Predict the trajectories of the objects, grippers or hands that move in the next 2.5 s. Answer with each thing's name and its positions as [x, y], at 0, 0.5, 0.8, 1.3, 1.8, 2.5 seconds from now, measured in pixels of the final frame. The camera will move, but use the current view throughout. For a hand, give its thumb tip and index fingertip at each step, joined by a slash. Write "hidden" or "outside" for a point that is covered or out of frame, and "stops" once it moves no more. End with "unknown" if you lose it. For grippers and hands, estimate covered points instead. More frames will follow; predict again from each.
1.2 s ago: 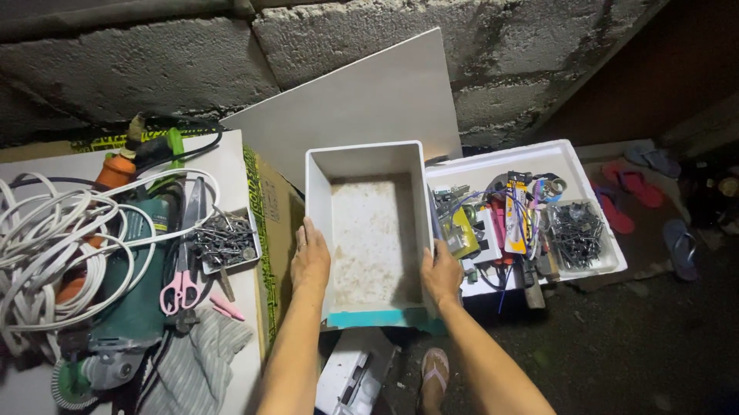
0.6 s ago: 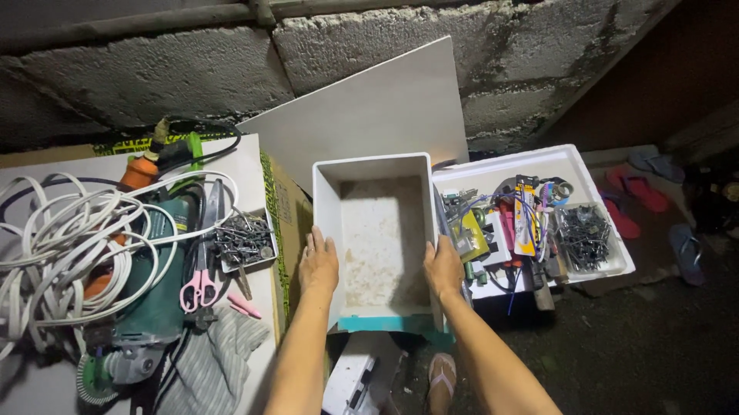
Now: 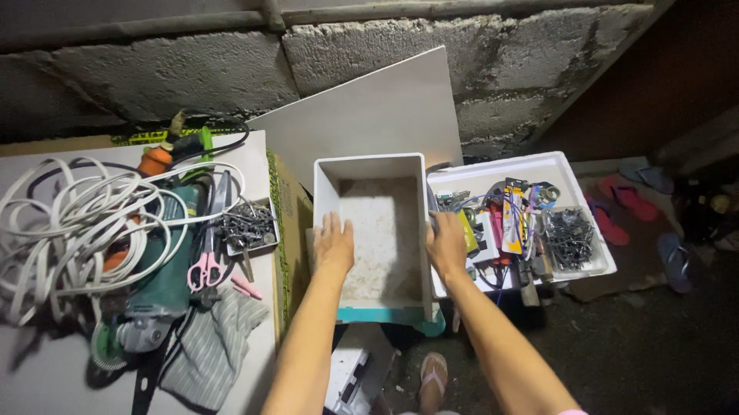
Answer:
left hand: [341, 248]/[346, 218] [387, 244]/[374, 195] [381, 255]/[363, 204] [379, 262]/[363, 210] [378, 263]/[364, 211] [378, 268]/[367, 216]
right hand: [428, 224]/[433, 211] [413, 242]/[436, 191] [420, 251]/[446, 193] [425, 256]/[453, 195] [424, 260]/[450, 200] [429, 267]/[453, 206]

